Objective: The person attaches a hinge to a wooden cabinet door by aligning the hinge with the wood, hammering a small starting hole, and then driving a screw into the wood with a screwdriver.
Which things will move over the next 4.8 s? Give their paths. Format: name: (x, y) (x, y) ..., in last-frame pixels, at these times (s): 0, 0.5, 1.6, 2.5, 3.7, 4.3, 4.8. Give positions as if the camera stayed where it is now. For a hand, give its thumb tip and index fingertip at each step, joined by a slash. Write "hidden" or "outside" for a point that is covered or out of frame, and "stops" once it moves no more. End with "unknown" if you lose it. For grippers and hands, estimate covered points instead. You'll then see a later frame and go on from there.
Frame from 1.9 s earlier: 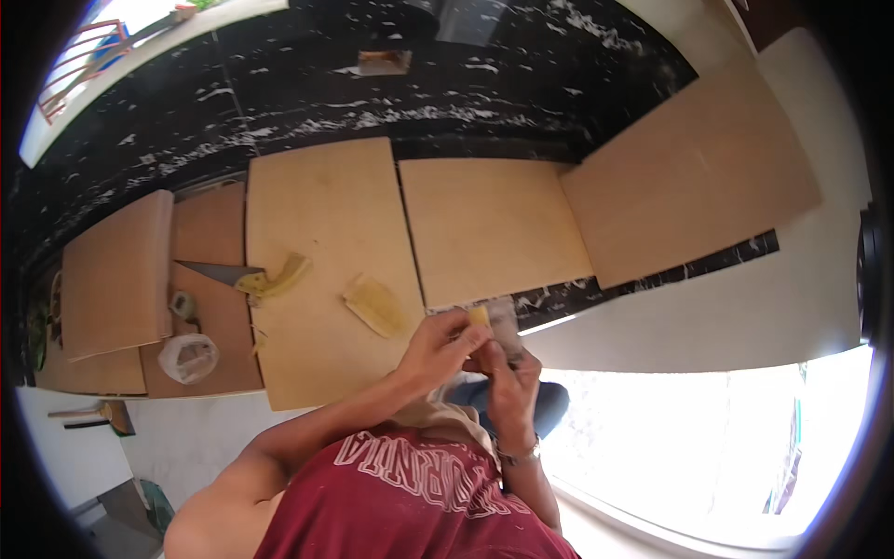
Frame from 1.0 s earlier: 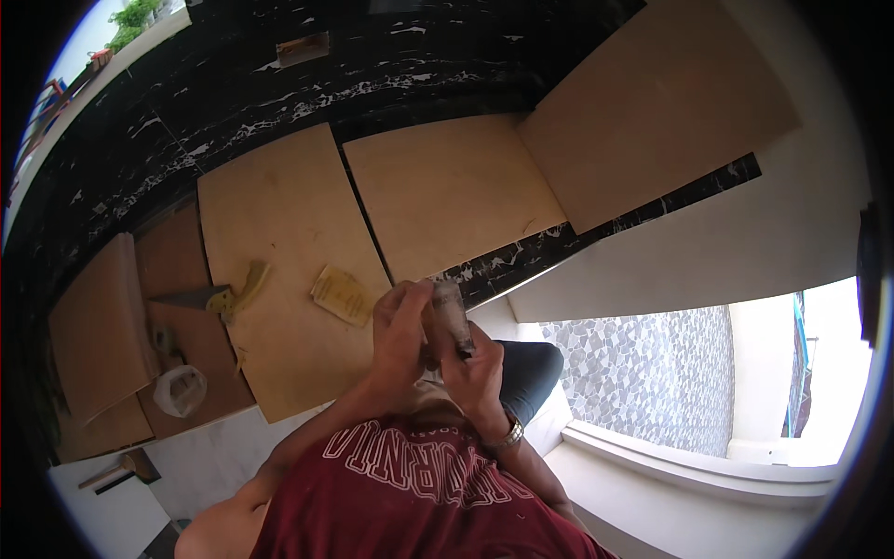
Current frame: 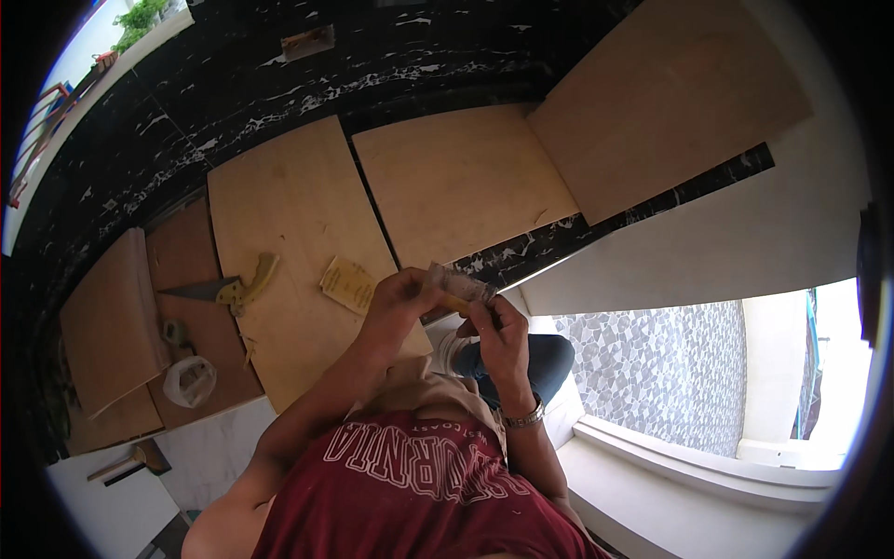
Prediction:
worn gray sandpaper with folded yellow edge: (458, 288) (464, 307) (458, 311) (434, 313) (659, 266) (804, 102) hidden
yellow-backed sandpaper sheet with dark streaked face: (352, 285) (352, 285) (352, 285) (352, 285) (359, 322) (461, 128) hidden
left hand: (436, 286)/(436, 281) (447, 317)/(452, 311) (459, 325)/(455, 328) (440, 338)/(437, 334) (370, 315)/(345, 304) (485, 67)/(454, 76) unknown
right hand: (473, 306)/(467, 304) (472, 318)/(466, 310) (466, 314)/(466, 312) (443, 307)/(444, 312) (659, 240)/(654, 250) (800, 83)/(789, 65) unknown

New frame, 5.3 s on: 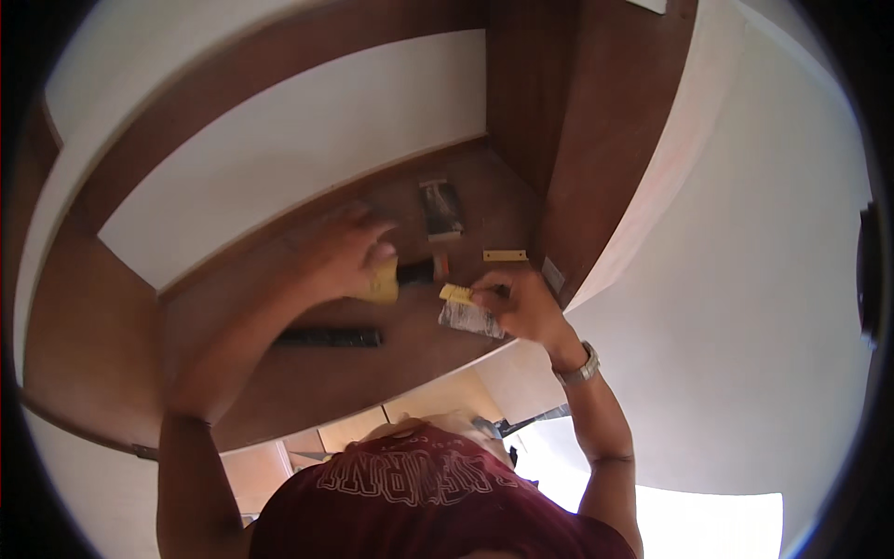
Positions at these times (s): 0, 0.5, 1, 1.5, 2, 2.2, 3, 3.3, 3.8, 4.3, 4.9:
worn gray sandpaper with folded yellow edge: (469, 312) (432, 376) (368, 476) (414, 322) (435, 312) (435, 312) (435, 312) (435, 312) (435, 312) hidden hidden
yellow-backed sandpaper sheet with dark streaked face: (377, 279) (354, 285) (354, 285) (354, 285) (354, 285) (354, 285) (354, 285) (354, 285) (348, 284) (446, 308) (459, 328)
left hand: (393, 243)/(387, 231) (417, 436)/(400, 413) (335, 482)/(307, 445) (435, 297)/(440, 294) (419, 241)/(423, 232) (326, 324)/(341, 311) (291, 290)/(297, 281) (350, 251)/(360, 241) (336, 300)/(353, 263) (449, 282)/(462, 239) (424, 319)/(444, 297)
right hand: (480, 301)/(475, 294) (465, 445)/(459, 425) (414, 505)/(413, 495) (445, 336)/(447, 333) (489, 340)/(483, 331) (489, 317)/(485, 308) (372, 240)/(377, 231) (437, 260)/(440, 252) (492, 373)/(496, 365) (450, 370)/(450, 354) (472, 370)/(503, 357)

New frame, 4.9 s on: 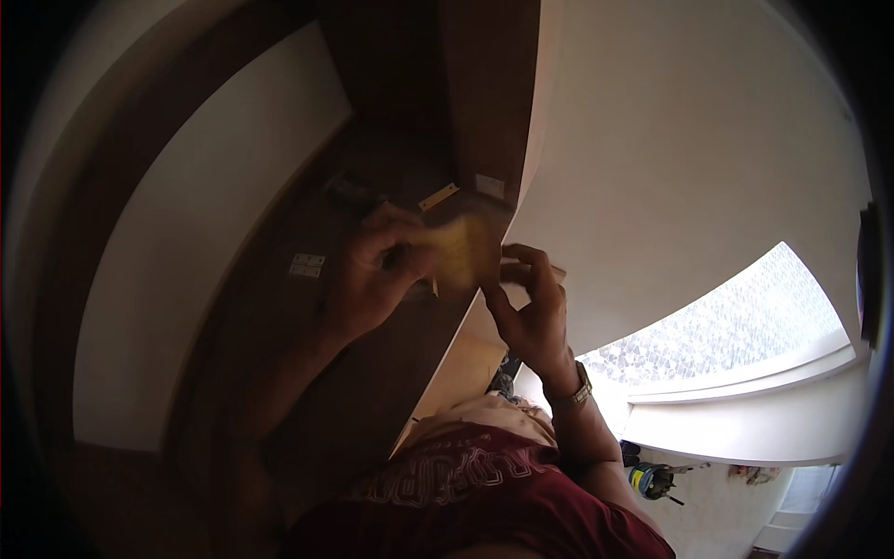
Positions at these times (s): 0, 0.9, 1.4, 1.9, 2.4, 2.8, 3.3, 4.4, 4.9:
yellow-backed sandpaper sheet with dark streaked face: (458, 252) (478, 226) (460, 212) (442, 219) (453, 246) (452, 258) (497, 296) (444, 235) (422, 205)
left hand: (427, 260)/(434, 232) (450, 309)/(450, 296) (431, 268)/(409, 242) (448, 276)/(441, 251) (437, 277)/(439, 274) (452, 301)/(446, 283) (466, 321)/(468, 315) (438, 295)/(434, 284) (414, 253)/(375, 217)
right hand: (486, 284)/(502, 258) (489, 309)/(492, 297) (479, 273)/(495, 285) (471, 274)/(499, 270) (468, 283)/(477, 291) (458, 309)/(463, 295) (498, 328)/(499, 320) (459, 294)/(473, 286) (442, 252)/(461, 250)

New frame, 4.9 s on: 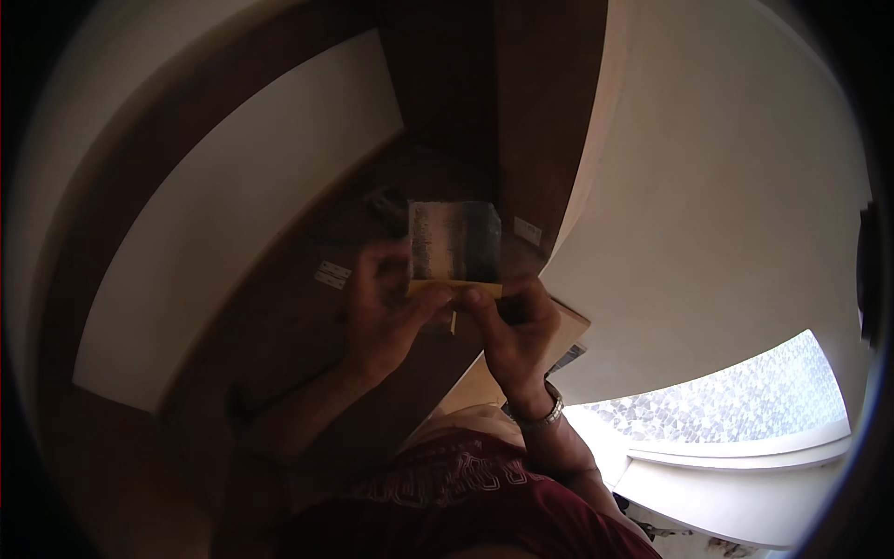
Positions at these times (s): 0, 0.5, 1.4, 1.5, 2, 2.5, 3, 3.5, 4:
yellow-backed sandpaper sheet with dark streaked face: (455, 249) (445, 288) (494, 423) (495, 428) (505, 409) (511, 372) (499, 368) (501, 361) (510, 345)
left hand: (441, 291)/(408, 244) (459, 315)/(458, 299) (496, 439)/(494, 417) (487, 429)/(486, 418) (484, 409)/(494, 390) (474, 383)/(486, 379) (492, 394)/(494, 374) (492, 392)/(485, 358) (470, 362)/(465, 351)
right hand: (469, 294)/(489, 295) (474, 322)/(489, 307) (509, 436)/(507, 421) (501, 440)/(498, 424) (519, 417)/(513, 400) (503, 400)/(498, 391) (520, 398)/(520, 394) (523, 395)/(517, 394) (529, 383)/(516, 382)

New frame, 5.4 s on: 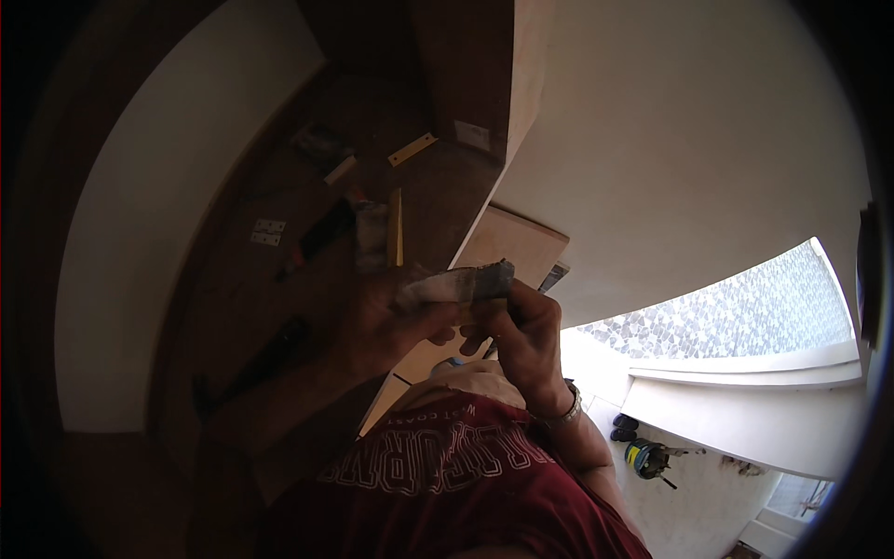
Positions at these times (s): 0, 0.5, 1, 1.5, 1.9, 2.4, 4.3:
yellow-backed sandpaper sheet with dark streaked face: (457, 286) (458, 312) (451, 277) (451, 275) (452, 277) (461, 319) (461, 298)
left hand: (452, 312)/(457, 294) (448, 340)/(441, 305) (432, 290)/(432, 281) (443, 292)/(438, 272) (446, 300)/(445, 280) (455, 333)/(448, 326) (466, 319)/(467, 314)
right hand: (485, 303)/(468, 298) (480, 312)/(459, 304) (469, 304)/(454, 300) (470, 299)/(469, 287) (478, 295)/(470, 285) (484, 314)/(481, 312) (488, 307)/(505, 303)

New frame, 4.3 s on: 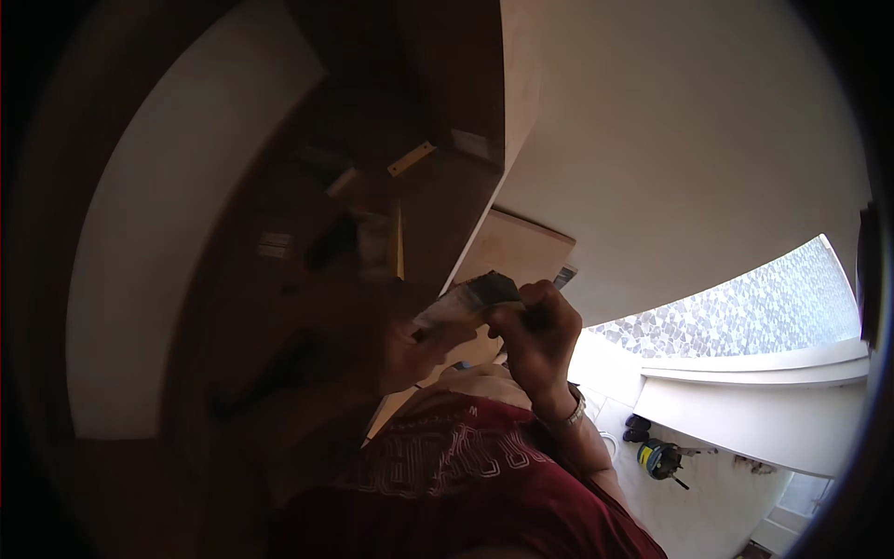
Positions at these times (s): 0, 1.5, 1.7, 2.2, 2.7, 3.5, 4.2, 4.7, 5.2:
yellow-backed sandpaper sheet with dark streaked face: (465, 306) (479, 355) (453, 340) (453, 317) (458, 339) (461, 327) (464, 364) (470, 427) (475, 491)
left hand: (470, 327)/(472, 322) (467, 354)/(475, 342) (451, 340)/(460, 331) (441, 331)/(450, 316) (453, 360)/(452, 320) (467, 355)/(467, 354) (463, 373)/(456, 381) (468, 434)/(470, 430) (435, 483)/(459, 470)
right hand: (492, 315)/(510, 311) (500, 377)/(509, 361) (473, 372)/(486, 356) (499, 339)/(498, 322) (516, 324)/(501, 329) (486, 333)/(488, 322) (499, 354)/(516, 361) (503, 438)/(506, 422) (523, 481)/(524, 468)

